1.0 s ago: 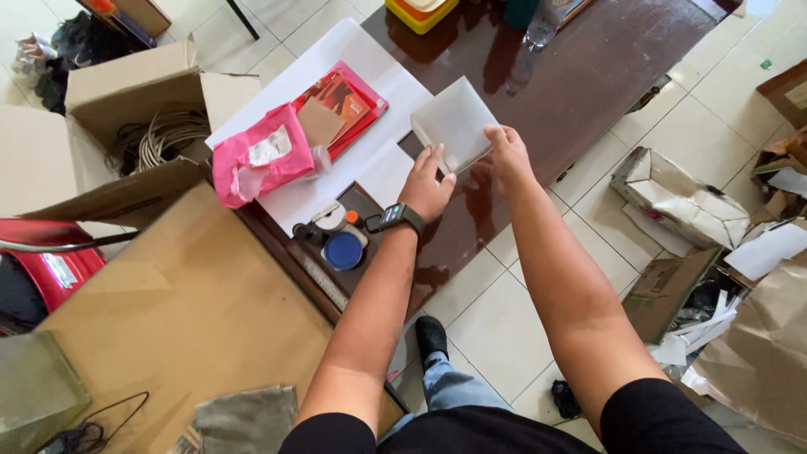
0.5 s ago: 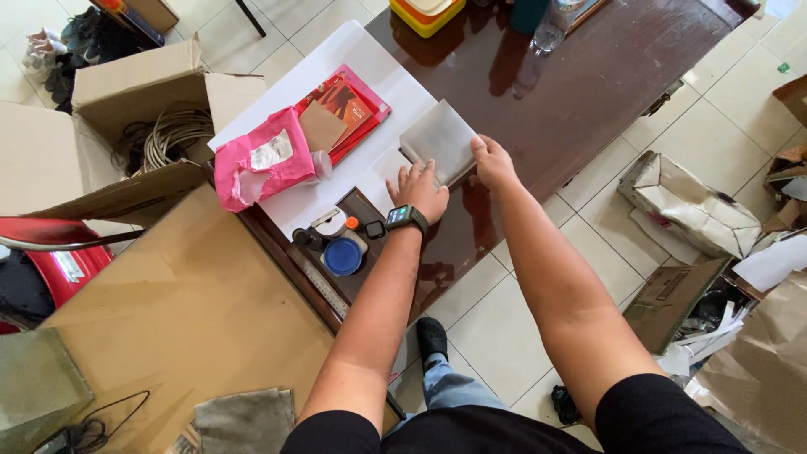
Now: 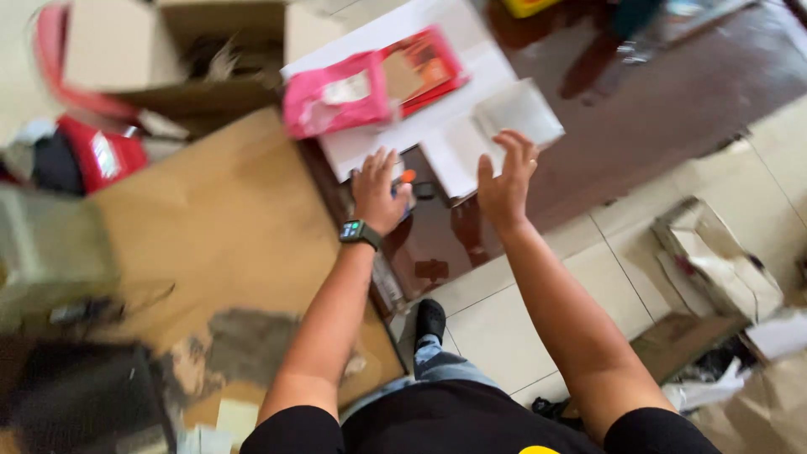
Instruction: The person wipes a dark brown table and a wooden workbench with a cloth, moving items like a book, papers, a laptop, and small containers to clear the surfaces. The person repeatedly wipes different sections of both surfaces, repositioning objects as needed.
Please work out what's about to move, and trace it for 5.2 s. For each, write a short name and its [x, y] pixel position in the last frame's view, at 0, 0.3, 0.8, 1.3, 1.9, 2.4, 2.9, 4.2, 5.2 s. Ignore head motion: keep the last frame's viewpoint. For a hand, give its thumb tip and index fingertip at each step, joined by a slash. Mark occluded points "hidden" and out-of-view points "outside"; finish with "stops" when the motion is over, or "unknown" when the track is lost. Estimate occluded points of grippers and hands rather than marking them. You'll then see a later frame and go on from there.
grey wiping cloth: [252, 347] [252, 347] [282, 338] [298, 278] [231, 317] [214, 261] [208, 298] [252, 396] [318, 352]
thin black laptop cable: [143, 300] [143, 300] [143, 300] [143, 300] [110, 303] [101, 304] [107, 308] [141, 318] [141, 318]
left hand: [407, 189]/[393, 152] [300, 255]/[276, 232] [233, 312]/[212, 299] [203, 305]/[182, 273] [131, 287]/[116, 291] [129, 308]/[119, 302] [120, 330]/[113, 319] [144, 407]/[143, 390] [204, 368]/[206, 352]
right hand: [484, 161]/[494, 139] [332, 256]/[317, 245] [263, 363]/[243, 340] [285, 294]/[276, 264] [218, 348]/[207, 323] [204, 285]/[187, 266] [193, 329]/[178, 315] [258, 428]/[236, 420] [308, 378]/[298, 347]

